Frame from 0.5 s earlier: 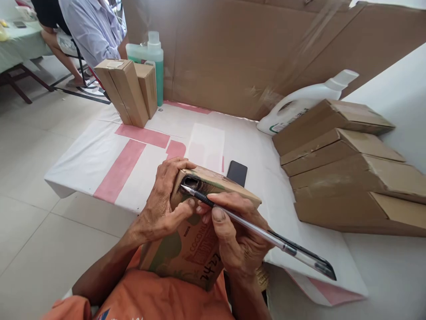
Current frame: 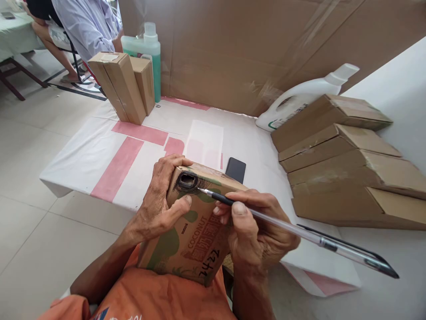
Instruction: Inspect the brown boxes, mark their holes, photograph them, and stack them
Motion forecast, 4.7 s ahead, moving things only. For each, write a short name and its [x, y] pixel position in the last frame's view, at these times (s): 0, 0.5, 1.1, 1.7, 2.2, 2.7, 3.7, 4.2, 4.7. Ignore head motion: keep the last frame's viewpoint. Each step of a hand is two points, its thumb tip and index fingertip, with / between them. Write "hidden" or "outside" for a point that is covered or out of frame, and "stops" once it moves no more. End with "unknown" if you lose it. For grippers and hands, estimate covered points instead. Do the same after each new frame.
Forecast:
brown coconut-print cardboard box: [186, 227] [185, 222] [187, 223] [196, 226] [186, 228] [175, 230] [180, 197] [174, 200] [165, 147]
black and clear pen: [296, 231] [230, 144] [217, 166] stops
black smartphone: [235, 171] [235, 171] [235, 171] [293, 204] hidden hidden [240, 181] stops
left hand: [190, 196]/[192, 167] [173, 182]/[169, 160] [178, 180]/[174, 158] [186, 184]/[182, 159] unknown
right hand: [232, 200]/[226, 197] [221, 150]/[220, 153] [225, 176]/[240, 176] [288, 212]/[269, 204] unknown

